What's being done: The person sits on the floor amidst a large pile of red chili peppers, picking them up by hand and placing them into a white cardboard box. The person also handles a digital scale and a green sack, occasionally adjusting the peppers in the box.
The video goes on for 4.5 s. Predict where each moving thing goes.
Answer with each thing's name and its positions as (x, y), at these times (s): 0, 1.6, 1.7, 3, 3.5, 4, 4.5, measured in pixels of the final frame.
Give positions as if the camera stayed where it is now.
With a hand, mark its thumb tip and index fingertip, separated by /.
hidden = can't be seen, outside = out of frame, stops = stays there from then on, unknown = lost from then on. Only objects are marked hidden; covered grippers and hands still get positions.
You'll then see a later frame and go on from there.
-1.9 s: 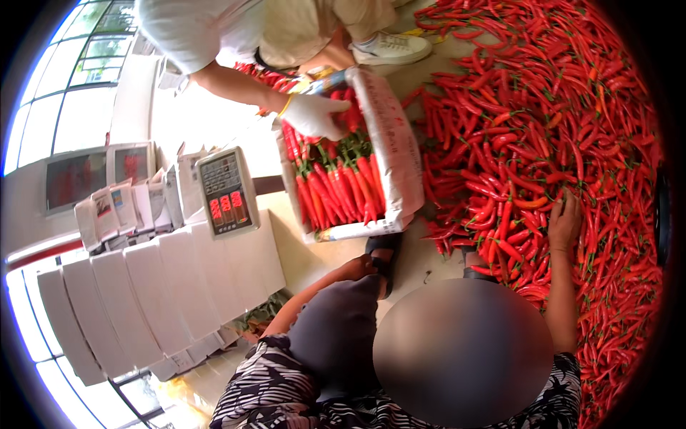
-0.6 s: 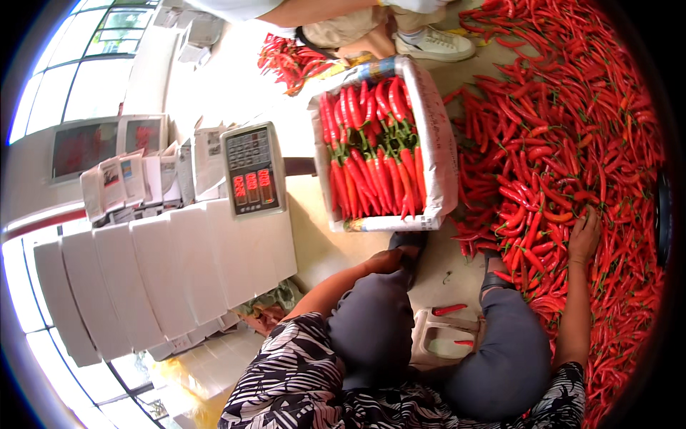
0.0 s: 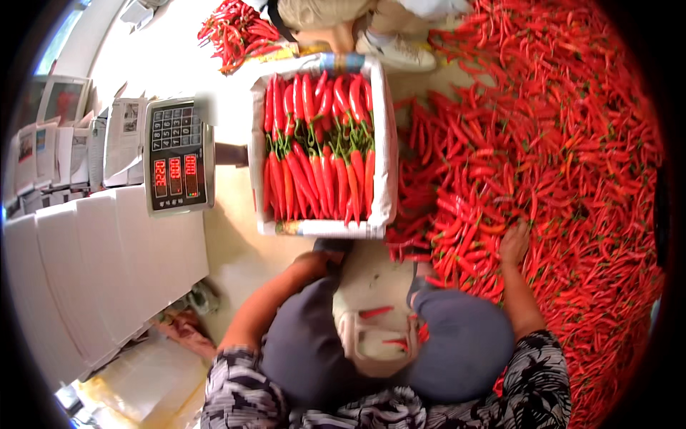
left hand: (332, 271)/(336, 258) (331, 275)/(325, 267) (331, 275)/(325, 267) (329, 278)/(321, 269) (330, 278)/(322, 269) (332, 277)/(323, 271) (332, 273)/(329, 267)
right hand: (514, 226)/(521, 218) (324, 203)/(323, 191) (324, 203)/(324, 193) (360, 203)/(378, 206) (362, 145)/(369, 146) (336, 183)/(336, 179) (403, 155)/(400, 153)

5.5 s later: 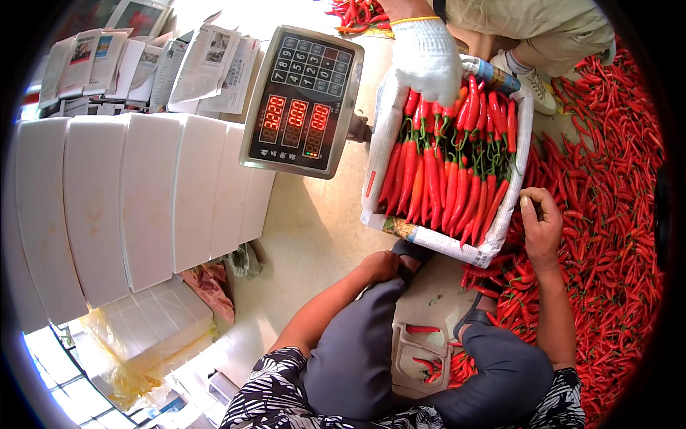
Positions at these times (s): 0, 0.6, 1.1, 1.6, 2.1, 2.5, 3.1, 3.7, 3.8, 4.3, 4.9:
newspaper box lining: (518, 172) (518, 172) (518, 172) (518, 172) (518, 172) (518, 172) (432, 255) (431, 272) (420, 274) (454, 172) (471, 172)
left hand: (397, 278)/(395, 269) (398, 277)/(395, 270) (395, 282)/(387, 270) (393, 282)/(384, 271) (387, 256)/(386, 261) (361, 219)/(367, 202) (368, 260)/(373, 256) (323, 232)/(350, 210) (361, 228)/(368, 200) (490, 257)/(513, 219) (470, 156)/(464, 114)
right hand: (525, 198)/(523, 195) (525, 200)/(522, 197) (525, 197)/(524, 194) (516, 174)/(519, 170) (536, 191)/(532, 188) (538, 149)/(535, 147) (507, 70)/(502, 71) (528, 49)/(523, 38) (530, 46)/(524, 36) (539, 27)/(528, 24) (559, 25)/(526, 13)

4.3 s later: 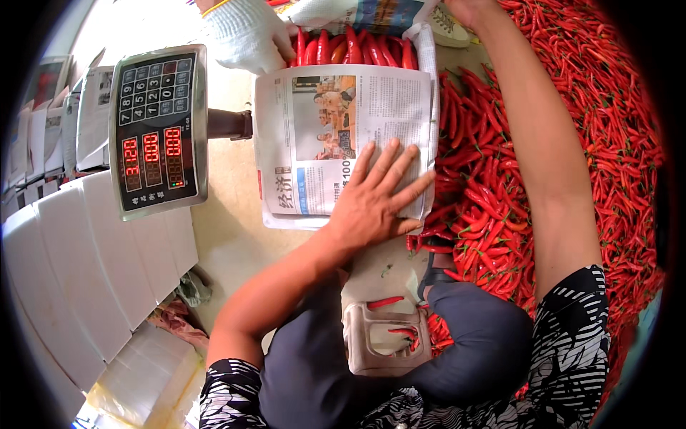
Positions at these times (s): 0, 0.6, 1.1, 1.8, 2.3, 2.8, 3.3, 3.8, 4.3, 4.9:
newspaper box lining: (345, 142) (353, 140) (341, 136) (342, 104) (374, 120) (384, 118) (396, 124) (354, 119) (341, 119) (331, 126)
left hand: (419, 222)/(434, 174) (363, 116)/(343, 72) (365, 115)/(344, 72) (271, 125)/(271, 104) (368, 140)/(358, 88) (379, 149)/(370, 100) (373, 151)/(372, 108) (369, 154)/(353, 109) (240, 188)/(251, 183) (249, 170)/(281, 164)
right hand: outside outside outside (323, 160)/(299, 143) (398, 135)/(403, 94) (405, 225)/(403, 230) (464, 161)/(442, 144) (343, 124)/(335, 85) (340, 69)/(351, 30) (335, 88)/(332, 44)

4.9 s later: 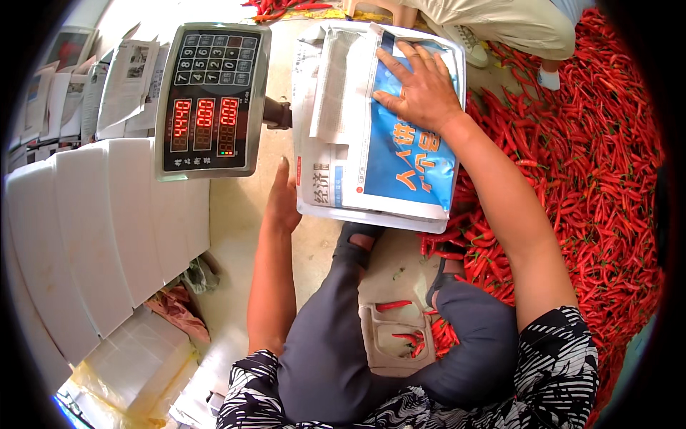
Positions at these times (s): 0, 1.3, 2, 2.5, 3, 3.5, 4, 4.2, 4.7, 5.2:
newspaper box lining: (375, 124) (371, 123) (373, 120) (380, 121) (382, 121) (384, 121) (380, 120) (386, 116) stops
left hand: (284, 158)/(315, 157) (270, 132)/(287, 111) (322, 40)/(335, 35) (371, 96)/(336, 55) (415, 128)/(407, 101) (336, 145)/(328, 114) (402, 195)/(401, 159) (368, 156)/(356, 114) (364, 143)/(326, 90) (370, 146)/(345, 88)
right hand: (378, 92)/(380, 51) (382, 85)/(384, 51) (379, 84)/(381, 51) (381, 84)/(382, 51) (381, 76)/(371, 39) (397, 22)/(400, 22) (395, 38)/(404, 16) (446, 70)/(477, 46) (462, 106)/(439, 108) (448, 121)/(443, 117)

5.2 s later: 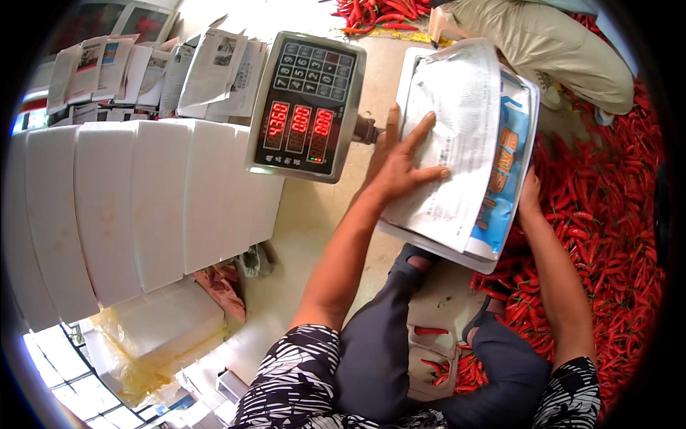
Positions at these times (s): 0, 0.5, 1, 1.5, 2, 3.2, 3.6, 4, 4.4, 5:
white box of red chili peppers: (458, 159) (483, 201) (583, 388) outside (199, 388) (232, 321) (193, 315) (187, 343) (201, 368) (201, 368)
newspaper box lining: (461, 150) (493, 206) hidden outside (216, 366) (239, 320) (217, 306) (208, 314) stops
green woven sack: (253, 261) (253, 261) (253, 261) (253, 261) (253, 261) (253, 261) (253, 261) (180, 183) (238, 277) outside
left hand: (443, 178)/(428, 119) (463, 216)/(455, 147) unknown
right hand: (517, 163)/(513, 158) (556, 190)/(525, 176) unknown

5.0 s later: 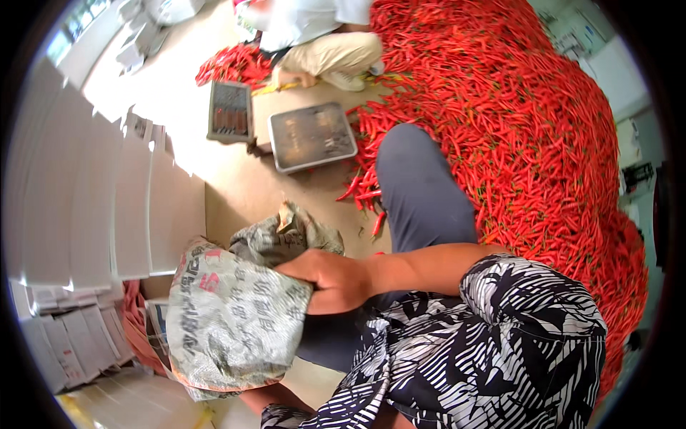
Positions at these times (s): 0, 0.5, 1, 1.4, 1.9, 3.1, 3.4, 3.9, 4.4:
green woven sack: (244, 306) (342, 117) (313, 143) (241, 182) (230, 320) (183, 298) (177, 385) (261, 294) (271, 168)
left hand: (228, 298)/(203, 285) (285, 203)/(255, 175) (318, 210)/(296, 176) (280, 260)/(267, 204) (207, 293)/(214, 279) (145, 298)/(144, 279) (152, 348)/(148, 331) (136, 330)/(137, 302) (136, 290)/(136, 293)
right hand: (293, 309)/(268, 298) (356, 150)/(351, 124) (354, 125)/(338, 126) (282, 110)/(260, 112) (292, 176)/(282, 158) (272, 135)/(258, 142) (287, 157)/(284, 143) (218, 333)/(153, 269) (219, 169)/(219, 152)

